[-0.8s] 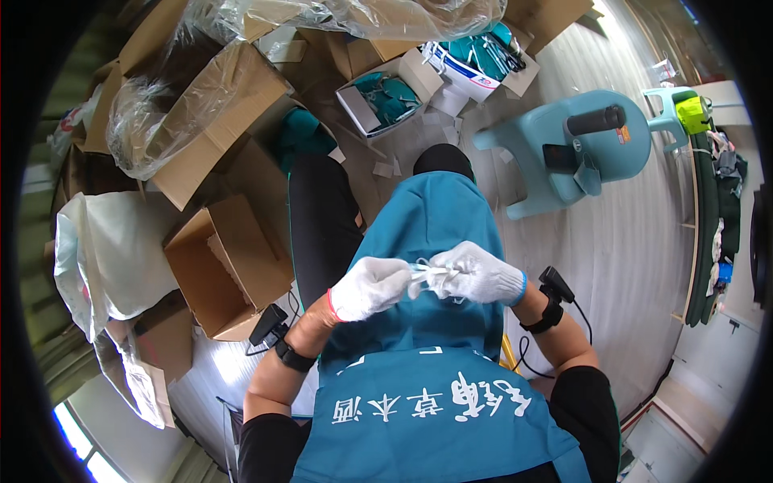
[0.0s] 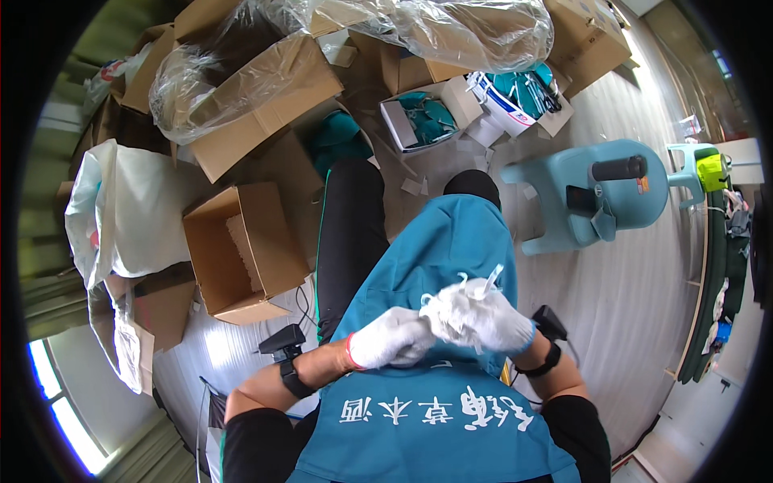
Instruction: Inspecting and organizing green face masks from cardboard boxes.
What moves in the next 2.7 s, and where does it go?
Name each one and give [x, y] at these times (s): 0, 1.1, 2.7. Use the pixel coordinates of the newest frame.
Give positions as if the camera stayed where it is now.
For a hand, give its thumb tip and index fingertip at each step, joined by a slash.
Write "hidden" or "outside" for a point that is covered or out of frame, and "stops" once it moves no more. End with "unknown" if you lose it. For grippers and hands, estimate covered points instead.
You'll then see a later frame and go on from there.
bundle of white elastic ear loops: [449, 312] [427, 211] [360, 193]
left hand: [430, 325]/[413, 345] [252, 233]/[238, 223] [345, 167]/[356, 163]
right hand: [456, 298]/[447, 313] [453, 189]/[436, 199] [473, 165]/[474, 162]

